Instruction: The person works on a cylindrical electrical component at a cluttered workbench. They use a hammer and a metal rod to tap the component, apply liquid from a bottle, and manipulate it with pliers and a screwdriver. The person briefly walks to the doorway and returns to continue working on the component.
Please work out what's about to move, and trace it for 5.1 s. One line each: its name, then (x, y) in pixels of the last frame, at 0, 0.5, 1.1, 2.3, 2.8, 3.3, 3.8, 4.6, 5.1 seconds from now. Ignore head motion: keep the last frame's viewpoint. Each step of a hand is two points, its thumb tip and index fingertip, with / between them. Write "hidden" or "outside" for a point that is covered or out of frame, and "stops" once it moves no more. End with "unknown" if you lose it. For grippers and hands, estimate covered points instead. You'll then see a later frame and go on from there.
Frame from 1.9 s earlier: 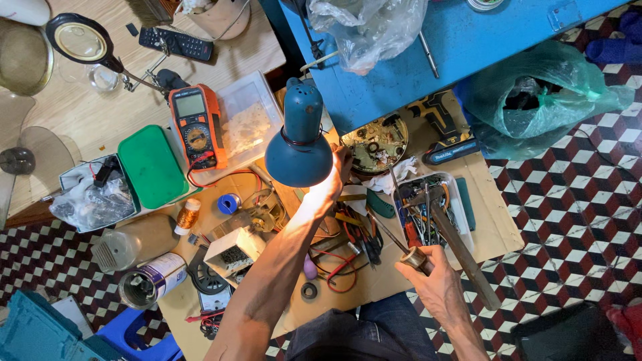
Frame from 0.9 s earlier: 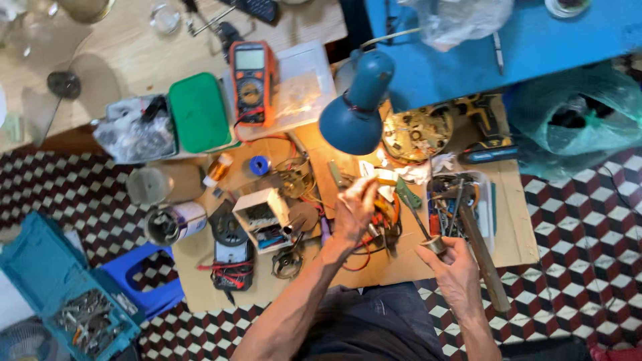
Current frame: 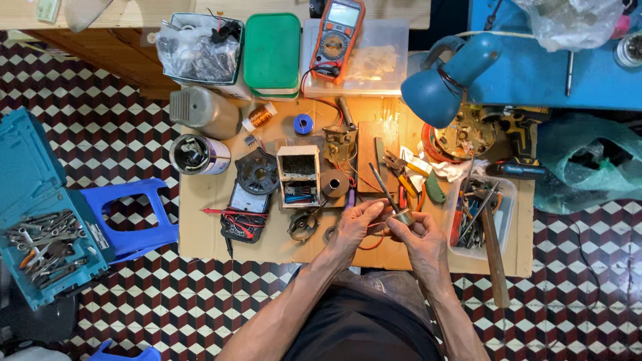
cylindrical metal motor rotor: (403, 219) (409, 235) (415, 236) (412, 230) (407, 223) (410, 221) (404, 218) (350, 187) (335, 187)
thin steel motor shaft: (387, 194) (391, 212) (396, 217) (396, 213) (395, 218) (393, 214) (390, 214) (356, 184) (336, 187)
rusty metal tube with round base: (334, 183) (334, 183) (334, 183) (334, 183) (334, 183) (334, 183) (334, 183) (331, 190) (333, 199)
left hand: (378, 204)/(388, 204) (397, 224)/(400, 228) (391, 210)/(396, 218) (405, 216)/(404, 223) (399, 213)/(405, 219) (402, 211)/(404, 219) (393, 206)/(404, 211) (336, 202)/(321, 180) (341, 197)/(336, 179)
right hand: (394, 222)/(401, 217) (397, 243)/(413, 234) (405, 246)/(419, 234) (432, 221)/(408, 235) (418, 231)/(419, 224) (421, 229)/(424, 225) (429, 229)/(429, 221) (367, 185)/(368, 175) (346, 202)/(348, 191)

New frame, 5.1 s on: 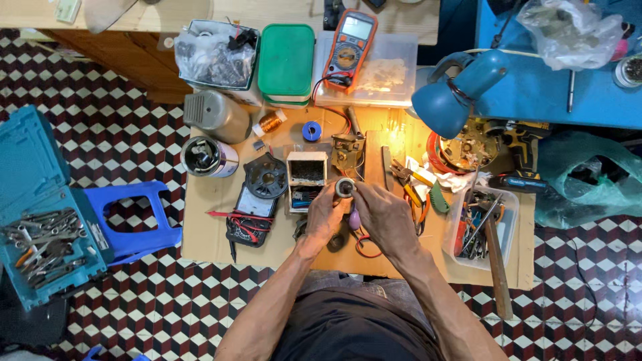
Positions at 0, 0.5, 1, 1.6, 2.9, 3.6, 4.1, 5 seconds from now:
cylindrical metal motor rotor: (345, 188) (332, 200) (328, 200) (313, 214) (356, 192) (372, 177) (378, 171) (377, 165)
thin steel motor shaft: (346, 188) (329, 204) (324, 205) (306, 222) (354, 194) (372, 177) (378, 170) (377, 164)
rusty metal tube with round base: (340, 201) (340, 193) (343, 192) (333, 201) (361, 190) (369, 185) (374, 181) (372, 177)
hammer with wooden handle: (497, 259) (497, 259) (497, 259) (497, 259) (497, 259) (493, 242) (524, 247) (427, 190)
brown wooden block: (381, 160) (381, 160) (381, 160) (374, 174) (384, 188) stops
flat grey sharpening stone: (386, 166) (389, 165) (411, 229) (411, 229) (411, 229) hidden hidden hidden
yellow-handled pliers: (408, 180) (401, 173) (445, 200) (427, 196) stops
left hand: (348, 199)/(344, 181) (342, 210)/(343, 193) (346, 200)/(343, 189) (334, 209)/(329, 202) (368, 196)/(364, 186) (384, 188)/(370, 166) (398, 183)/(379, 153) (390, 174)/(375, 153)
right hand: (357, 201)/(359, 191) (387, 181)/(406, 160) (404, 185)/(416, 161) (372, 167)/(392, 143) (408, 162)/(409, 167) (487, 261)/(502, 255) (521, 268)/(525, 277) (428, 216)/(435, 205)

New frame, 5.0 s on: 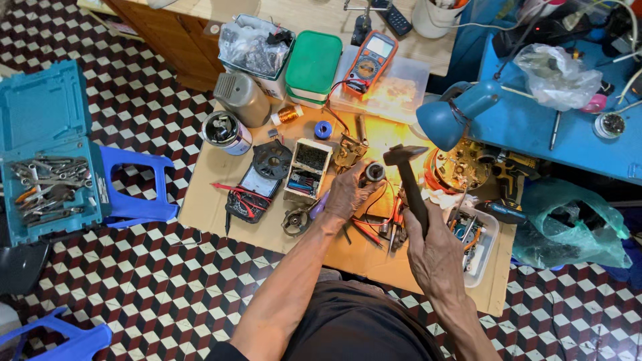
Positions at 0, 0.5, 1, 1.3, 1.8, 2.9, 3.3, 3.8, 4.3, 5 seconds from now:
hammer with wooden handle: (411, 191) (415, 186) (440, 182) (405, 186) (444, 165) (400, 186) (535, 249) (429, 169) (402, 184) (402, 196)
right hand: (409, 216)/(418, 210) (419, 214)/(423, 207) (431, 207)/(441, 204) (405, 211)/(413, 215) (444, 201)/(448, 208) (401, 209)/(412, 219) (452, 244)/(445, 226) (424, 199)/(433, 209) (410, 210)/(421, 217) (398, 216)/(408, 219)

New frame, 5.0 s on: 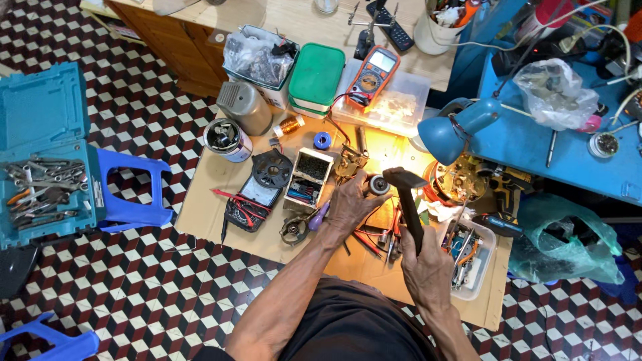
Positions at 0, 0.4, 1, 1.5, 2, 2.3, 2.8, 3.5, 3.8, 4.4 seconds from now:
cylindrical metal motor rotor: (378, 185) (378, 184) (379, 180) (349, 183) (337, 194) (336, 198) (338, 193) (379, 223) (390, 230) (416, 253)
thin steel motor shaft: (378, 185) (377, 187) (376, 190) (374, 193) (374, 193) (375, 193) (424, 194) (456, 232) (481, 266) (498, 311)
hammer with wooden handle: (410, 212) (402, 208) (428, 213) (484, 274) (477, 272) stops
left hand: (391, 195)/(373, 177) (390, 197)/(372, 178) (389, 189)/(372, 174) (363, 194)/(349, 174) (350, 205)/(336, 185) (347, 209)/(333, 187) (350, 206)/(338, 186) (389, 238)/(378, 214) (402, 245)/(392, 222) (423, 268)/(418, 248)
right hand: (404, 230)/(414, 234) (400, 228)/(410, 234) (415, 231)/(425, 233) (470, 291)/(487, 301) (431, 250)/(439, 245) (370, 197)/(378, 190) (454, 215)/(457, 210) (492, 266)/(492, 259) (507, 305)/(505, 302) (506, 355)/(504, 353)

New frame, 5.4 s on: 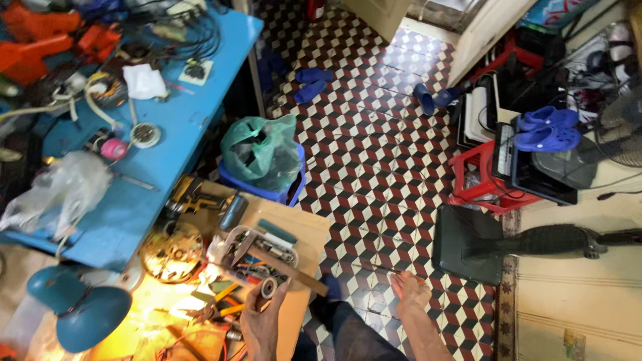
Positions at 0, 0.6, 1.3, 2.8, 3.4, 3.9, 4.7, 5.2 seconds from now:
cylindrical metal motor rotor: (268, 288) (403, 191) (438, 38) outside outside outside outside outside
thin steel motor shaft: (386, 270) (464, 209) (492, 64) outside outside outside outside outside
cream panelled wooden door: (379, 14) (379, 14) (379, 14) outside outside outside stops
left hand: (281, 289)/(272, 286) (416, 195)/(403, 194) (450, 37)/(436, 42) outside outside outside outside outside
right hand: (405, 269)/(405, 269) (471, 211)/(470, 214) (493, 70)/(490, 73) outside outside outside outside outside

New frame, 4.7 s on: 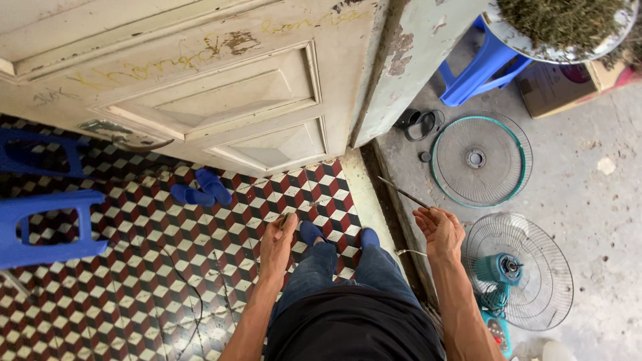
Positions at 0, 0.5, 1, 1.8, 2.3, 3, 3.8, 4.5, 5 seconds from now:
cylindrical metal motor rotor: (285, 220) (303, 250) (276, 299) outside outside outside outside outside outside
thin steel motor shaft: (405, 195) (396, 193) (339, 188) hidden hidden hidden hidden outside outside
left hand: (293, 217)/(289, 222) (307, 242)/(305, 247) (275, 290)/(285, 289) (133, 340)/(145, 332) outside outside outside outside outside
right hand: (435, 210)/(434, 207) (414, 189)/(414, 188) (351, 177)/(351, 178) (271, 214)/(276, 214) (107, 260)/(115, 254) outside outside outside outside

